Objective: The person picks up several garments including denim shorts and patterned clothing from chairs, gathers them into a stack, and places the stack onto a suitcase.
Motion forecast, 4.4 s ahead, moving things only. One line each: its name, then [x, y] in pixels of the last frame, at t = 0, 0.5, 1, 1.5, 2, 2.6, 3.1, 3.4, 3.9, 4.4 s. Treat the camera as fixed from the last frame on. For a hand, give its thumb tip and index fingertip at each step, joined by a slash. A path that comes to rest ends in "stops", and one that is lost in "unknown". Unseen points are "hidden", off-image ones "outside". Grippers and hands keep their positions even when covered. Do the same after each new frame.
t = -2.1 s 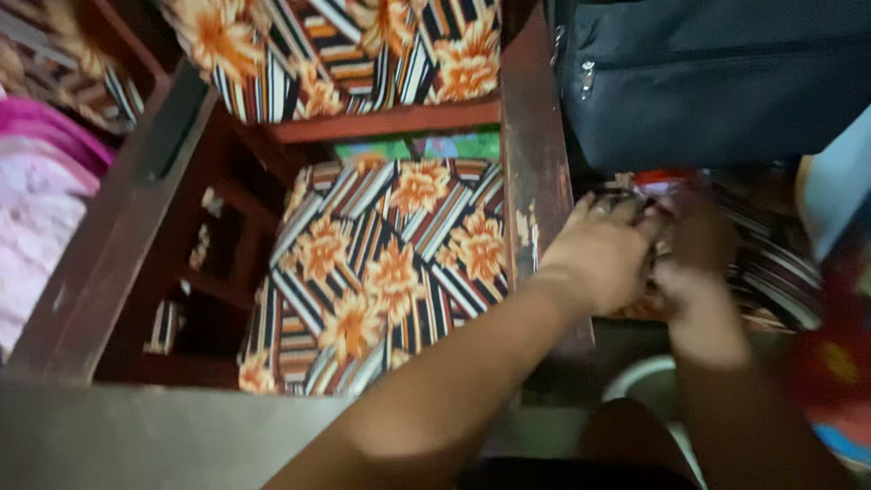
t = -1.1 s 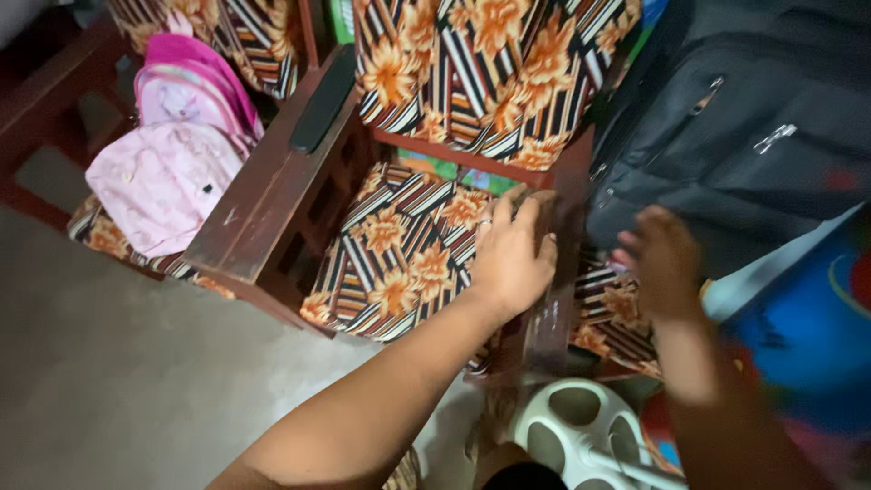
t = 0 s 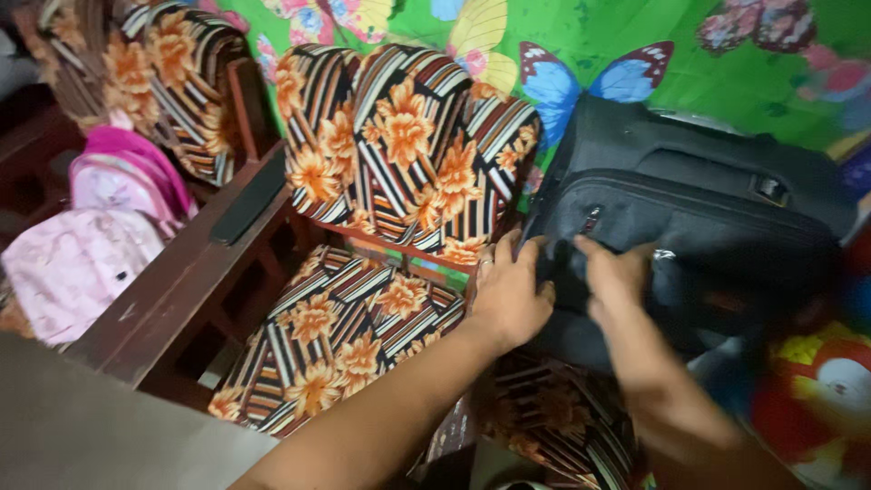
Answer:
pale pink patterned backpack: [82, 272] [82, 272] [82, 272] [82, 272] [82, 272] [82, 272] [79, 255] [67, 253] outside outside
left hand: [549, 291]/[539, 237] [487, 282]/[469, 232] [305, 326]/[269, 287] [20, 371]/[23, 352] outside outside outside outside outside outside
right hand: [581, 239]/[638, 241] [546, 214]/[557, 209] [353, 277]/[363, 257] [102, 334]/[99, 315] [46, 266]/[44, 257] [72, 215]/[83, 215] [109, 236]/[119, 237] [130, 248]/[148, 248] outside outside

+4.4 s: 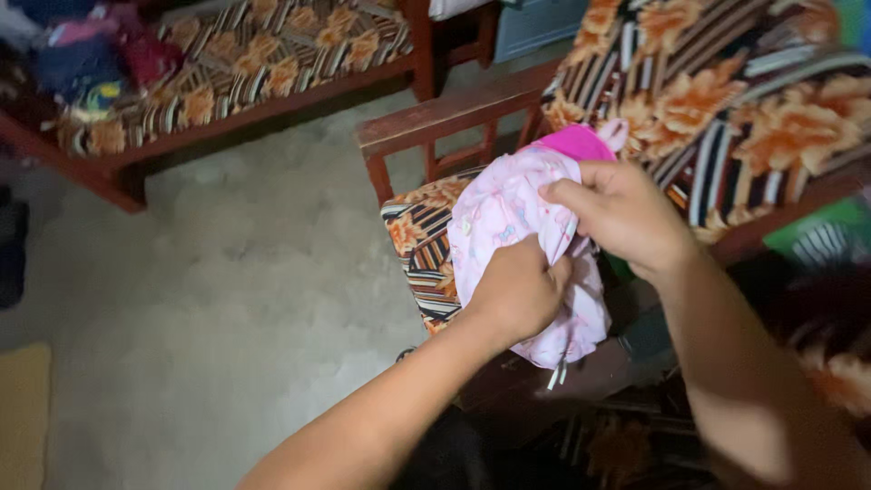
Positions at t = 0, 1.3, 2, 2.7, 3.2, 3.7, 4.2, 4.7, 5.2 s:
pale pink patterned backpack: [531, 245] [573, 353] [569, 344] [637, 335] [728, 283] [741, 282] [741, 282] hidden hidden
left hand: [570, 258]/[550, 260] [512, 266]/[517, 280] [540, 311]/[538, 264] [537, 307]/[502, 264] [575, 234]/[549, 207] [506, 221]/[493, 207] [285, 153]/[294, 156] [63, 129]/[77, 131] [26, 52]/[42, 61]
right hand: [544, 188]/[541, 205] [589, 336]/[606, 291] [610, 408]/[669, 320] [743, 349]/[758, 319] [865, 268]/outside [637, 235]/[676, 188] [298, 183]/[306, 130] [92, 133]/[83, 85] [48, 43]/outside

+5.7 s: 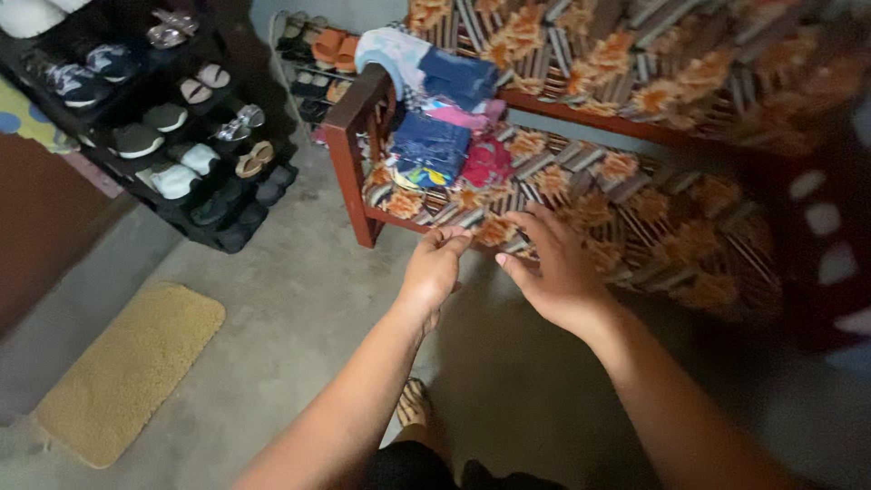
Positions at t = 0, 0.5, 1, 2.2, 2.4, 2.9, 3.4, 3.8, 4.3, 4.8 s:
dark blue denim shorts: [457, 78] [457, 78] [457, 78] [440, 60] [448, 37] [430, 53] [436, 109] [419, 126] [395, 111] [395, 111]
light blue Minnie Mouse garment: hidden hidden hidden [459, 35] [459, 35] [459, 35] [459, 35] [459, 35] [448, 50] outside
left hand: [466, 234]/[463, 233] [397, 125]/[399, 132] [387, 85]/[390, 94] [426, 96]/[426, 107] [434, 79]/[432, 95] [450, 41]/[446, 70] [425, 97]/[430, 104] [440, 133]/[399, 149] [433, 114]/[409, 124] [440, 27]/[430, 48]
right hand: [504, 259]/[516, 213] [427, 135]/[431, 101] [424, 90]/[414, 66] [455, 68]/[455, 60] [466, 38]/[465, 30] [463, 67]/[454, 52] [447, 97]/[443, 103] [445, 112]/[439, 105] [466, 88]/[461, 76] [464, 2]/[464, 4]

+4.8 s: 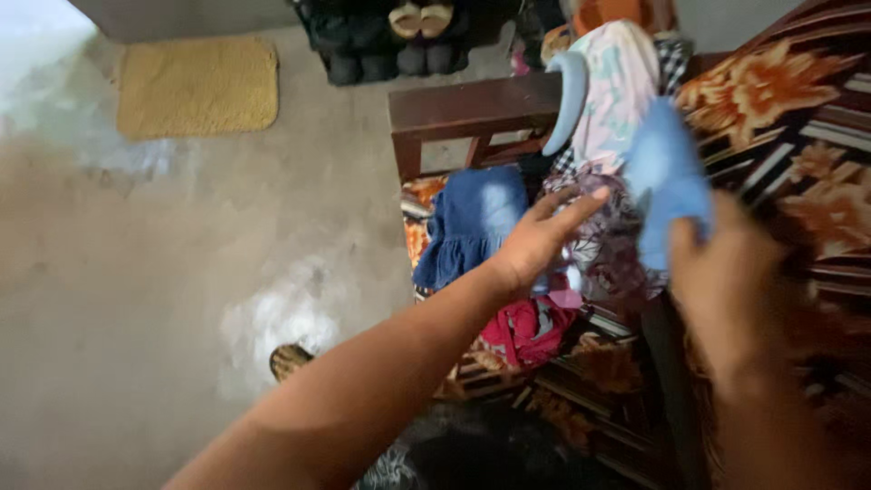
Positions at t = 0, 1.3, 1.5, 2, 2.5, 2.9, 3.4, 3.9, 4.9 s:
light blue Minnie Mouse garment: [670, 184] [498, 228] [485, 231] [488, 225] [487, 219] [488, 222] [488, 230] stops
left hand: [591, 200]/[573, 190] [476, 252]/[460, 231] [466, 248]/[437, 232] [468, 252]/[449, 237] [443, 259]/[414, 242] [449, 258]/[450, 250] [425, 260]/[428, 274] [433, 243]/[436, 260] [434, 222]/[487, 232]
right hand: [689, 213]/[697, 210] [537, 236]/[546, 216] [529, 246]/[548, 215] [496, 259]/[515, 219] [466, 254]/[478, 215] [465, 259]/[487, 214] [456, 262]/[486, 211] [459, 265]/[483, 217] [462, 258]/[488, 211]

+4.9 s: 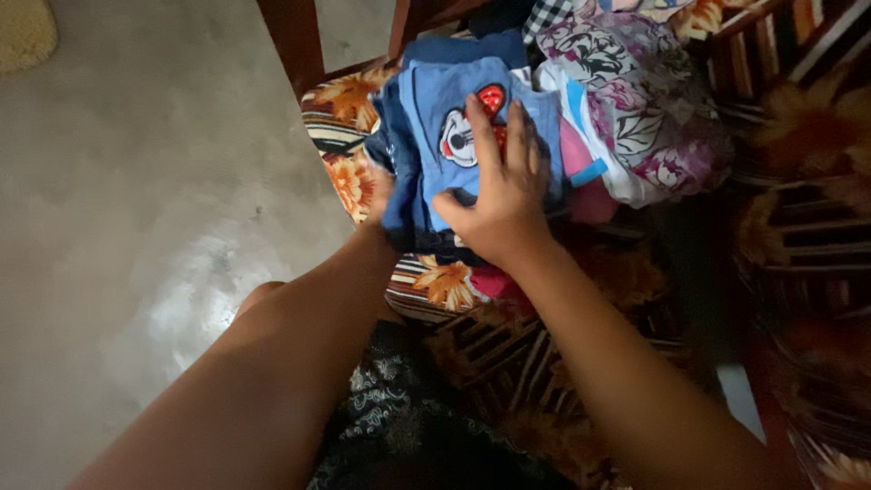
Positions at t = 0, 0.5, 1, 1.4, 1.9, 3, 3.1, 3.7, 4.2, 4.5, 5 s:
dark blue denim shorts: [456, 50] [412, 164] [415, 168] [382, 167] [368, 172] hidden hidden hidden hidden hidden hidden
light blue Minnie Mouse garment: [479, 129] [486, 127] [479, 125] [445, 100] [410, 15] hidden hidden hidden hidden hidden hidden
stack of folded denim and patterned clothes: [460, 150] [455, 153] [447, 150] [410, 144] [343, 172] hidden hidden hidden hidden hidden hidden
left hand: [367, 146]/[448, 143] [352, 154]/[435, 146] [341, 146]/[404, 128] [283, 142]/[360, 115] [80, 199]/[317, 161] unknown
right hand: [442, 193]/[477, 96] [459, 184]/[494, 83] [464, 183]/[489, 84] [441, 175]/[460, 42] [417, 173]/outside unknown

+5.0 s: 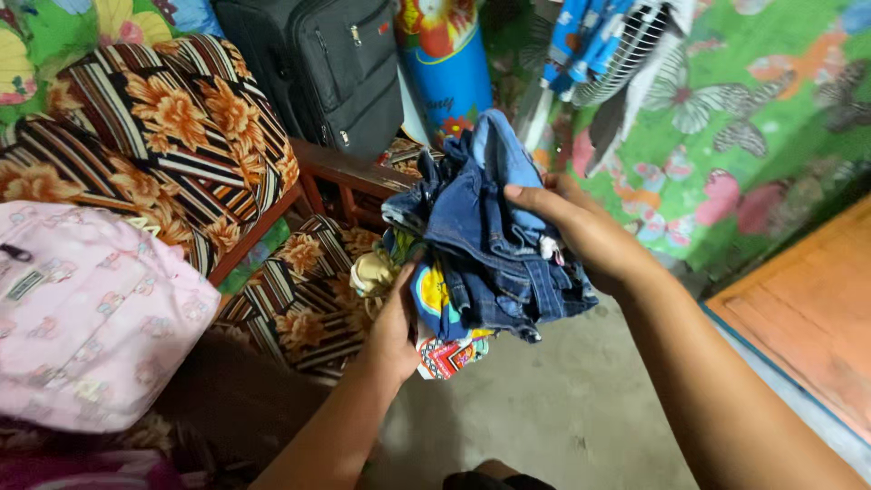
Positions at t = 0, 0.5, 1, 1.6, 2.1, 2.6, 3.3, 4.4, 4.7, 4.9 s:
dark blue denim shorts: [479, 220] [440, 63] outside outside outside outside outside outside stops
light blue Minnie Mouse garment: [508, 161] [449, 3] outside outside outside outside outside outside stops
stack of folded denim and patterned clothes: [476, 248] [449, 91] outside outside outside outside outside outside stops
left hand: [413, 256]/[447, 249] [404, 105]/[432, 103] [323, 30]/[345, 17] outside outside outside outside outside outside outside
right hand: [511, 188]/[509, 189] [468, 8]/[480, 20] outside outside outside outside outside outside stops

